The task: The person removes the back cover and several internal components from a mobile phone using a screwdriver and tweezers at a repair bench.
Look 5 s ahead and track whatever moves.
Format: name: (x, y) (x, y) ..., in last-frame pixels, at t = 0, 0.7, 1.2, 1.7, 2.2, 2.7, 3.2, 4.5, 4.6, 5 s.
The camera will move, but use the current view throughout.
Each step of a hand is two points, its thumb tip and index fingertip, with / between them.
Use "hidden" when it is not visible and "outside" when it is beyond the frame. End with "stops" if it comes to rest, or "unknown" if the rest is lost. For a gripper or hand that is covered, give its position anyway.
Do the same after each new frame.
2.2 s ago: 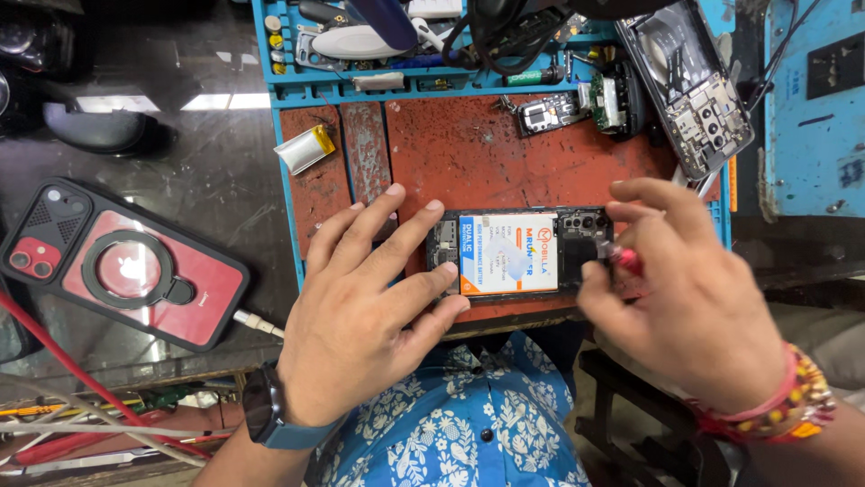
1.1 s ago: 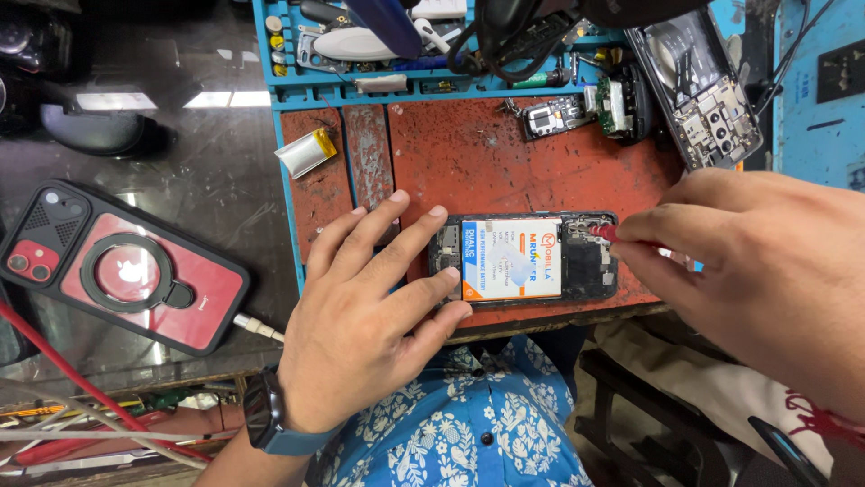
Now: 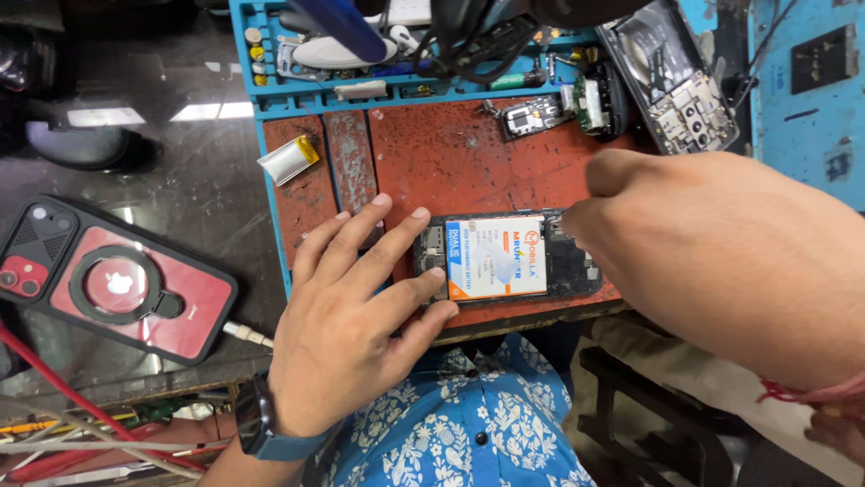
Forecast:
red precision screwdriver: hidden (589, 225) (585, 226) (583, 224) (495, 211) (444, 226) (701, 222) (604, 297) (599, 294) (593, 295)
opened phone with white battery: (508, 257) (511, 257) (508, 255) (510, 256) (493, 272) (493, 272) (493, 272) (505, 263) stops
left hand: (447, 313)/(431, 285) (446, 314)/(432, 284) (447, 313)/(431, 286) (446, 314)/(430, 286) (426, 249)/(416, 210) (392, 234)/(388, 215) (375, 231)/(387, 198) (446, 336)/(444, 254) stops
right hand: (620, 261)/(623, 248) (596, 258)/(610, 218) (590, 264)/(595, 206) (610, 251)/(603, 222) (529, 238)/(529, 224) (470, 249)/(468, 230) (699, 253)/(704, 207) (622, 322)/(619, 294) (623, 320)/(619, 298) (610, 320)/(605, 291)

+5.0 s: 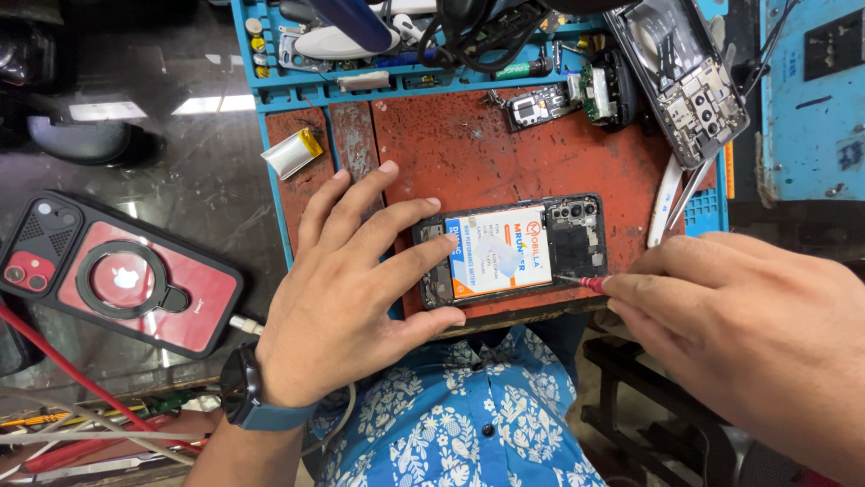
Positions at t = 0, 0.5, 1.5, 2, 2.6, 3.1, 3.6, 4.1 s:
red precision screwdriver: (599, 284) (584, 285) (582, 282) (586, 281) (539, 244) (641, 226) (652, 223) (646, 224)
left hand: (451, 326)/(448, 247) (451, 323)/(445, 247) (450, 324)/(444, 248) (450, 324)/(444, 248) (469, 263)/(461, 223) (429, 228)/(426, 215) (420, 230)/(419, 206) (422, 238)/(422, 209)
right hand: (616, 309)/(611, 280) (593, 332)/(617, 285) (609, 333)/(604, 278) (642, 338)/(608, 288) (569, 281)/(558, 249) (636, 237)/(634, 216) (631, 230)/(644, 220) (641, 225)/(660, 229)

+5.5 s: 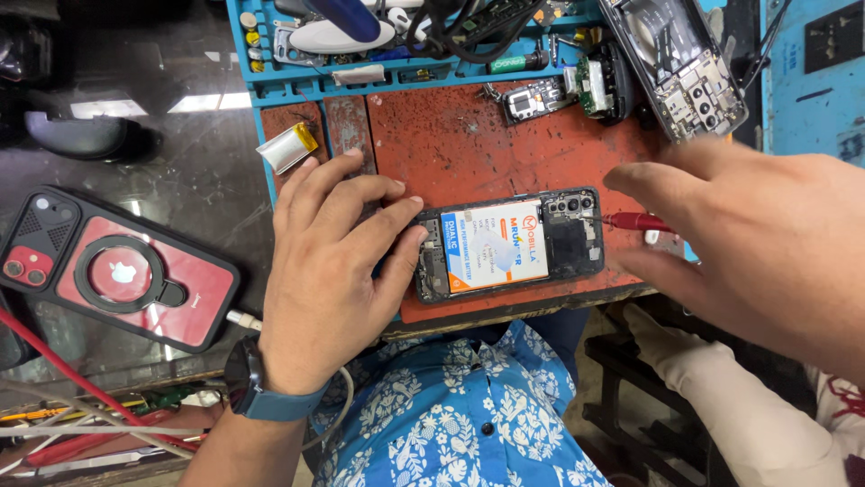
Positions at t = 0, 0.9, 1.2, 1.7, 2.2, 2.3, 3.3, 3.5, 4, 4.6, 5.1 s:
red precision screwdriver: (638, 222) (459, 218) (452, 212) (707, 188) (625, 267) (615, 276) (599, 280) (601, 285) (603, 294) (682, 275) (646, 284)
opened phone with white battery: (508, 243) (498, 261) (488, 260) (488, 260) (515, 242) (514, 244) (508, 245) (509, 244) (520, 237) (532, 237) (530, 237)
left hand: (417, 236)/(416, 207) (413, 233)/(405, 199) (400, 222)/(398, 201) (349, 195)/(362, 176) (458, 298)/(441, 212) (461, 307)/(446, 220) (456, 313)/(449, 234) (455, 310)/(449, 236) (528, 315)/(546, 247) (534, 314)/(551, 256) (534, 314)/(550, 254)
right hand: (635, 240)/(630, 180) (485, 247)/(489, 219) (475, 242)/(481, 214) (709, 209)/(697, 177) (565, 288)/(618, 252) (555, 294)/(603, 236) (566, 281)/(597, 220) (564, 283)/(594, 229) (560, 279)/(615, 234) (674, 284)/(676, 260) (661, 313)/(656, 289)

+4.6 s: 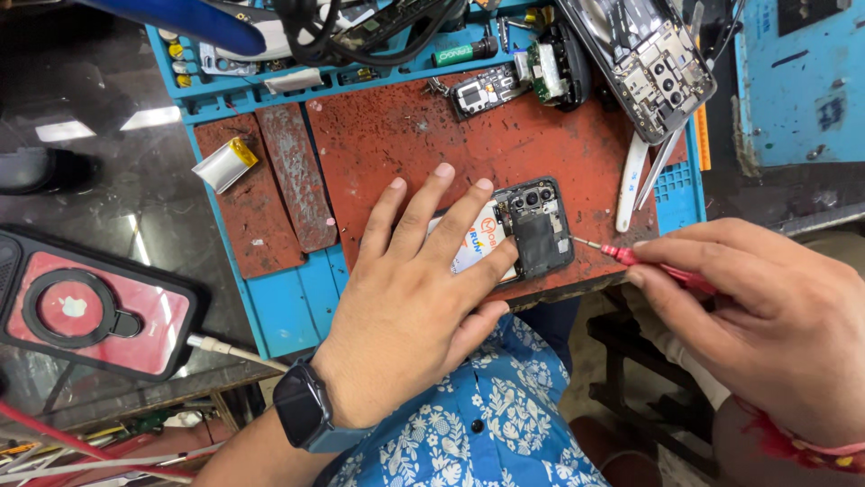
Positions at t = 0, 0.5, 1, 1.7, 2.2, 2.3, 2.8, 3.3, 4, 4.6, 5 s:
red precision screwdriver: (649, 264) (613, 276) (596, 269) (585, 269) (588, 273) (572, 270) (576, 269) (606, 268) (597, 292) (699, 234) (557, 315)
black motherboard cover plate: (539, 239) (539, 239) (539, 239) (539, 239) (539, 239) (539, 239) (539, 239) (539, 239) (557, 241) (634, 194) (478, 293)
right hand: (641, 275)/(643, 249) (629, 306)/(624, 281) (614, 279)/(640, 279) (629, 318)/(616, 269) (614, 316)/(626, 276) (621, 320)/(620, 274) (626, 320)/(613, 278) (674, 311)/(621, 274) (556, 270)/(579, 244) (659, 214)/(649, 240) (518, 315)/(514, 317)

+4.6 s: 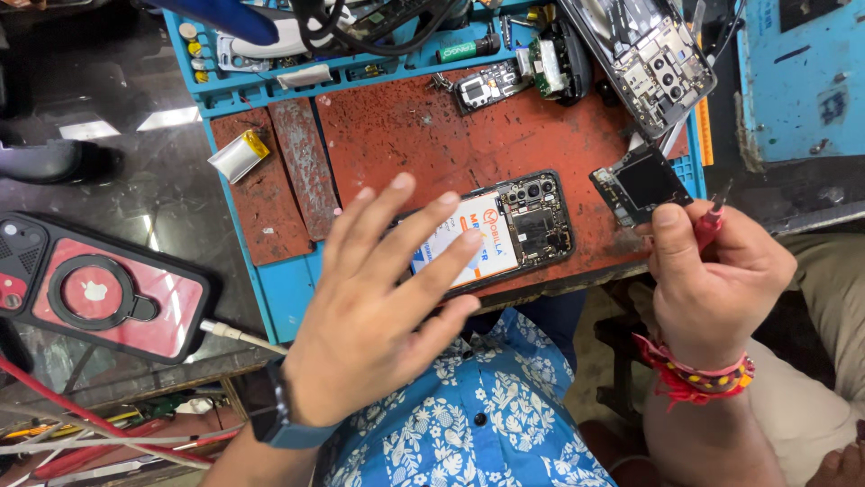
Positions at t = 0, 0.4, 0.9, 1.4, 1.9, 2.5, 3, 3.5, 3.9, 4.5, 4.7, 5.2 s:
red precision screwdriver: (708, 225) (563, 304) (536, 278) (616, 284) (612, 306) (600, 286) (564, 276) (583, 243) (579, 277) (542, 299) (560, 278) (590, 288)
black motherboard cover plate: (643, 185) (485, 282) (461, 252) (386, 158) stops
left hand: (468, 306)/(477, 237) (415, 293)/(394, 240) (422, 266)/(407, 210) (361, 155)/(328, 121) (436, 273)/(419, 239) (459, 301)/(430, 245) (455, 296)/(430, 243) (456, 295)/(431, 242) (456, 295)/(431, 242) (452, 297)/(429, 246) stops
right hand: (668, 205)/(658, 231) (524, 303)/(521, 306) (507, 286)/(496, 274) (596, 300)/(571, 288) (648, 312)/(570, 283) (595, 300)/(545, 239) (543, 302)/(526, 214) (589, 260)/(529, 216) (570, 300)/(529, 232) (516, 334)/(518, 223) (544, 306)/(522, 217) (577, 315)/(541, 239)

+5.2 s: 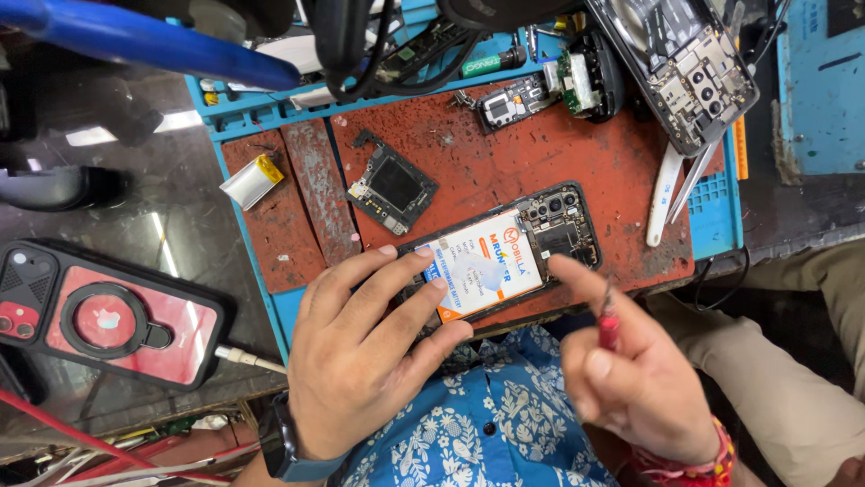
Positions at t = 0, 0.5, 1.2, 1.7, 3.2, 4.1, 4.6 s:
red precision screwdriver: (608, 326) (566, 359) (616, 316) (578, 366) (547, 330) (607, 289) (586, 264)
left hand: (460, 334)/(438, 286) (460, 334)/(437, 289) (463, 337)/(441, 289) (461, 339)/(439, 291) (525, 342)/(555, 254) (533, 336)/(539, 266) (535, 336)/(535, 268)
right hand: (595, 357)/(556, 268) (534, 393)/(545, 276) (637, 340)/(565, 265) (550, 406)/(549, 290) (524, 347)/(529, 268) (587, 302)/(580, 275) (582, 297)/(580, 260)

